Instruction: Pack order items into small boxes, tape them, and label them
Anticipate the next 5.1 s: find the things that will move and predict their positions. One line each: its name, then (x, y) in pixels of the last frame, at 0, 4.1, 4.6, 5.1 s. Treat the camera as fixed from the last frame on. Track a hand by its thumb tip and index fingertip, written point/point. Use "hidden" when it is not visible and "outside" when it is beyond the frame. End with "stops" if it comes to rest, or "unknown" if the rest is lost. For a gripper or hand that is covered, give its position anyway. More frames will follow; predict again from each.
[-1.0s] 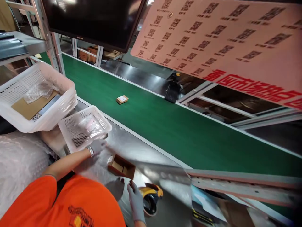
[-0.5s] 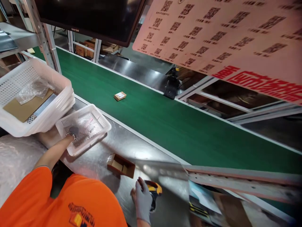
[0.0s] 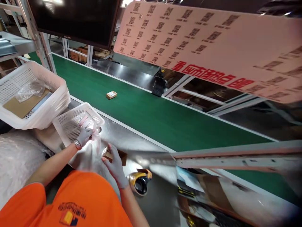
pink item in clear plastic wrap: (96, 145) (122, 156) (118, 159) hidden
left hand: (96, 127)/(92, 133) (113, 156)/(114, 152) unknown
right hand: (103, 156)/(107, 145) (128, 160)/(126, 163) (117, 164)/(117, 168) (113, 160)/(112, 158)

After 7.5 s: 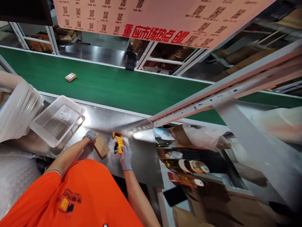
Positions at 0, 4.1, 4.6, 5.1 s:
small brown cardboard box: (101, 146) (95, 145) (93, 151) (96, 149)
yellow tape dispenser: (118, 144) (109, 156) (97, 151) (105, 157)
left hand: (98, 137)/(96, 137) (92, 149)/(97, 141) (90, 153)/(95, 139) (88, 152)/(95, 139)
right hand: (121, 144)/(119, 139) (115, 165)/(111, 156) (99, 157)/(98, 151) (110, 162)/(108, 157)

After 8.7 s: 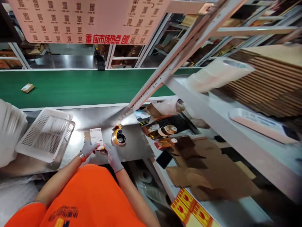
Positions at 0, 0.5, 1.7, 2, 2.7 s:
white shipping label: (97, 138) (112, 155) (118, 156) stops
right hand: (103, 143)/(100, 146) (119, 154)/(119, 157) (133, 169)/(128, 169) stops

